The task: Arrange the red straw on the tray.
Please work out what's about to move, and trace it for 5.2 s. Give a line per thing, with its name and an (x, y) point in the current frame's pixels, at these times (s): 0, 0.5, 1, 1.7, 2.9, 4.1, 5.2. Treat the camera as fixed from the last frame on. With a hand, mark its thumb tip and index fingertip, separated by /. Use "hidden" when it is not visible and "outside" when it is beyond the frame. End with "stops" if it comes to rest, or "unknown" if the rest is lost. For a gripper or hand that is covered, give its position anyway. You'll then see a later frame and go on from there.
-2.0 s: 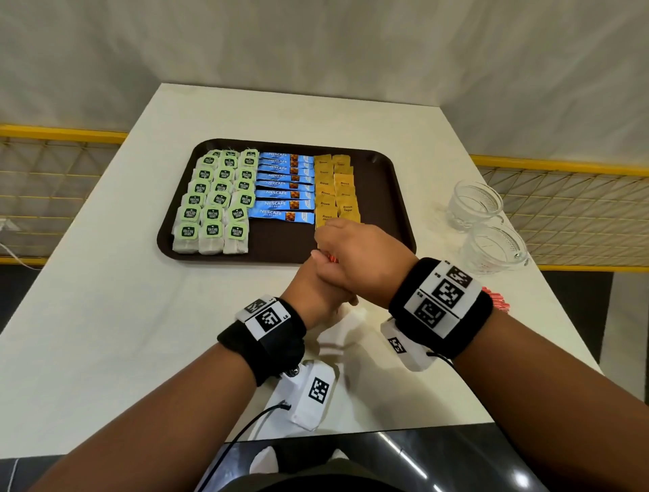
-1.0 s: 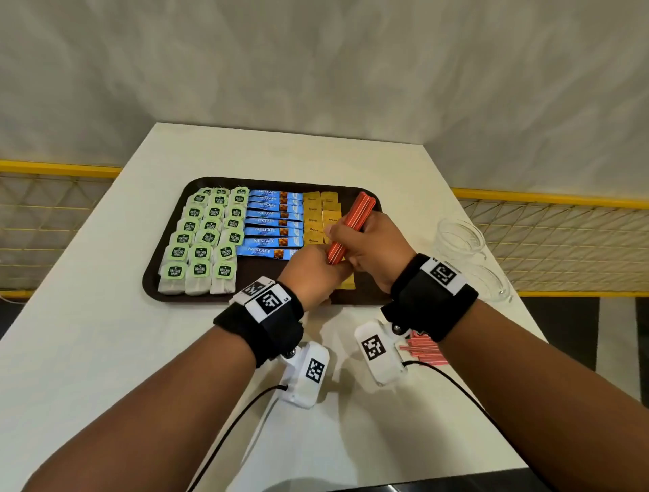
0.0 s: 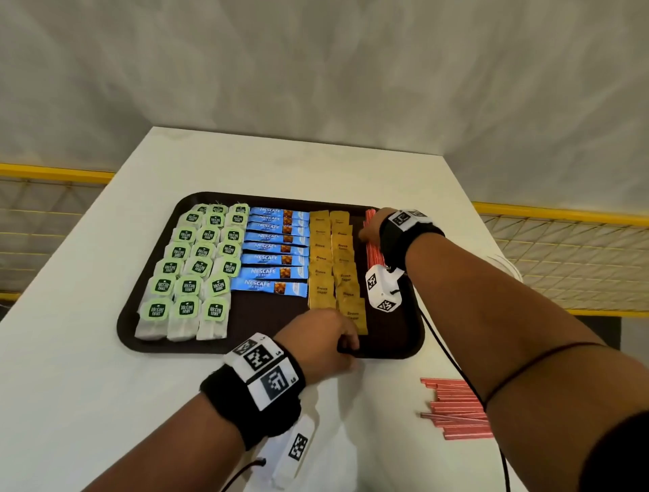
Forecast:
bundle of red straws: (461, 409) (461, 409) (461, 409) (473, 403) (467, 405) (409, 337) (363, 359)
left hand: (359, 356)/(362, 347) (360, 357)/(361, 350) (360, 358)/(358, 349) (476, 441)/(461, 379) (465, 404)/(463, 386) (481, 402)/(459, 339) (384, 373)/(384, 397)
right hand: (358, 234)/(375, 231) (360, 240)/(383, 237) (371, 240)/(394, 244) (497, 437)/(486, 395) (476, 421)/(481, 404) (400, 398)/(401, 396) (402, 412)/(366, 332)

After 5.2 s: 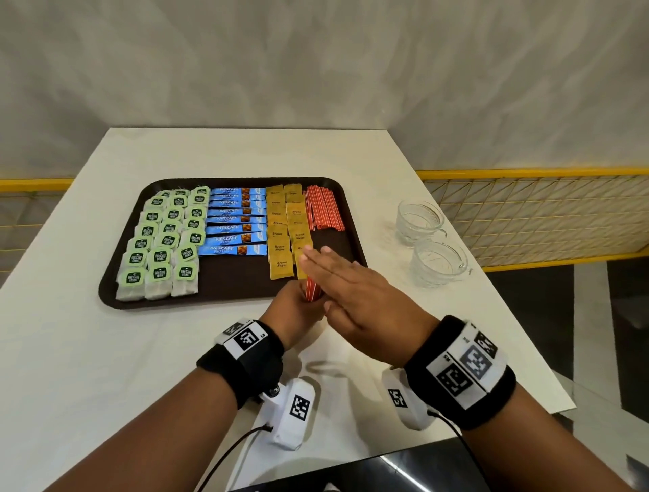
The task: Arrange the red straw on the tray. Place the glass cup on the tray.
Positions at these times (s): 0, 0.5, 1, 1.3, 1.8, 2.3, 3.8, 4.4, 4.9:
bundle of red straws: (311, 288) (310, 288) (312, 278) (323, 262) (328, 242) (329, 222) (332, 257) (266, 238) (266, 238)
brown tray with sachets: (234, 239) (234, 239) (234, 239) (234, 239) (234, 239) (234, 239) (234, 239) (239, 241) (199, 232)
left hand: (330, 297)/(328, 310) (322, 293)/(328, 293) (325, 288)/(334, 292) (329, 283)/(331, 295) (342, 265)/(325, 284) (342, 265)/(325, 265) (299, 281)/(293, 280) (110, 291)/(100, 282) (63, 281)/(60, 278)
right hand: (329, 302)/(300, 254) (319, 293)/(290, 252) (301, 279)/(291, 249) (298, 256)/(320, 257) (310, 208)/(329, 217) (311, 214)/(321, 226) (337, 242)/(354, 248) (363, 276)/(366, 260) (313, 274)/(321, 251)

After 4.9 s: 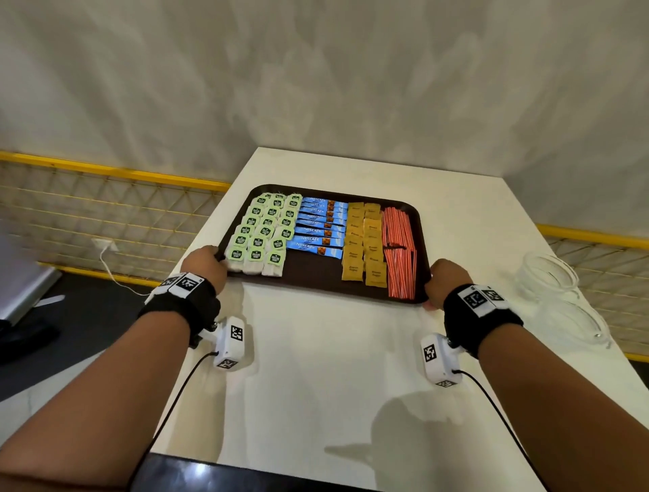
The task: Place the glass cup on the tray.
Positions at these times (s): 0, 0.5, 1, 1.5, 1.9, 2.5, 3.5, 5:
brown tray with sachets: (322, 243) (303, 235) (297, 231) stops
clear glass cup: (547, 277) (547, 277) (547, 277) (547, 277) (547, 277) (547, 277) (361, 214) (411, 224)
clear glass cup: (571, 323) (571, 323) (571, 323) (571, 323) (571, 323) (573, 322) (444, 218) (431, 202)
left hand: (223, 262)/(219, 259) (207, 256)/(205, 256) (247, 224)/(233, 211) (512, 249)/(499, 220) (528, 295)/(530, 235) (553, 306)/(530, 265) (377, 237)/(348, 204) (415, 249)/(406, 209)
right hand: (424, 304)/(434, 285) (404, 284)/(409, 273) (407, 256)/(418, 254) (610, 272)/(597, 262) (610, 353)/(610, 320) (607, 345)/(601, 346) (446, 235)/(449, 241) (442, 233)/(439, 237)

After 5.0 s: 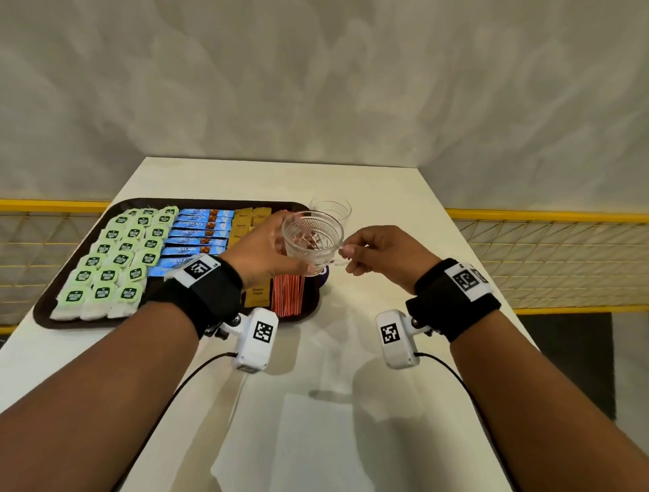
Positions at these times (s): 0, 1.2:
clear glass cup: (312, 240) (337, 259)
left hand: (316, 272)/(305, 224) (305, 312)/(309, 306)
right hand: (345, 248)/(344, 252) (334, 277)/(335, 284)

